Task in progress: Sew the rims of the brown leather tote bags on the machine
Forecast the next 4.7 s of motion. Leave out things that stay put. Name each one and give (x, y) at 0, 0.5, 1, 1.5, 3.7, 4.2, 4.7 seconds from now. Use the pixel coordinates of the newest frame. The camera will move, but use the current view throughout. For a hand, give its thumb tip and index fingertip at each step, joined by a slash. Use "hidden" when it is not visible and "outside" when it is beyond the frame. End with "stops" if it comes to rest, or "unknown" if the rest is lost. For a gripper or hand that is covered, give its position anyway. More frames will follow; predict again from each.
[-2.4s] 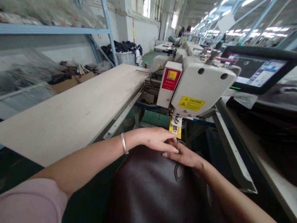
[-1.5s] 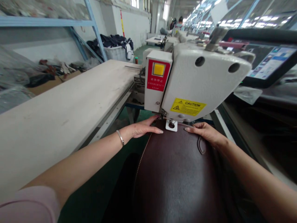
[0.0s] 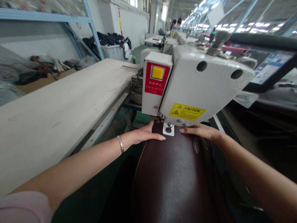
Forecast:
brown leather tote bag: (179, 177) (178, 177) (178, 176) (177, 177) outside outside (139, 175)
left hand: (165, 139)/(164, 121) (165, 139)/(162, 120) (168, 136)/(165, 119) (166, 137)/(164, 122) (164, 192)/(155, 190) (158, 148)/(133, 149) (150, 119)/(146, 120)
right hand: (180, 131)/(179, 132) (179, 130)/(172, 119) (180, 128)/(174, 117) (178, 129)/(172, 116) (213, 199)/(194, 209) (199, 167)/(194, 165) (178, 128)/(175, 123)

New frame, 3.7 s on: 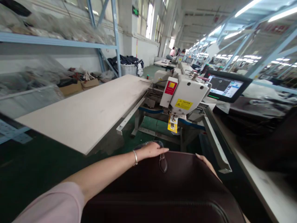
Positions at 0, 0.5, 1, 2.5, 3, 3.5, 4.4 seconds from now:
brown leather tote bag: (162, 191) (158, 161) (153, 146) (153, 143) (152, 147) stops
left hand: (170, 149)/(164, 152) (168, 124)/(153, 126) (161, 114)/(157, 116) (159, 113)/(156, 117) (160, 115)/(156, 115) (159, 115)/(158, 114) (158, 115)/(154, 118)
right hand: (197, 149)/(187, 159) (190, 135)/(188, 138) (179, 120)/(178, 119) (178, 123)/(176, 120) (177, 123)/(175, 120) (176, 123)/(175, 120) (176, 124)/(176, 124)

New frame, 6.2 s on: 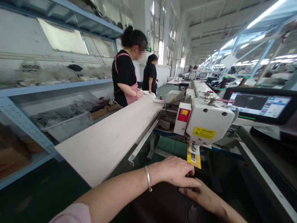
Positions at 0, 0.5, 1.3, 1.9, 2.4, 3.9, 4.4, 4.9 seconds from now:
brown leather tote bag: (174, 204) (197, 211) (209, 192) (209, 189) (210, 189) (210, 195) stops
left hand: (203, 197)/(193, 189) (180, 160)/(176, 158) (185, 146)/(189, 146) (187, 149)/(190, 146) (186, 152)/(187, 145) (193, 157)/(190, 145) stops

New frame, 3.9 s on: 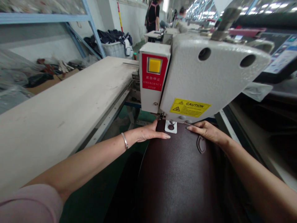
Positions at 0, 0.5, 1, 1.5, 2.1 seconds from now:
brown leather tote bag: (185, 175) (183, 174) (185, 175) (187, 178) (188, 182)
right hand: (187, 128)/(193, 135) (185, 128)/(181, 127) (183, 126)/(179, 123) (186, 128)/(183, 129) (192, 130)/(191, 127)

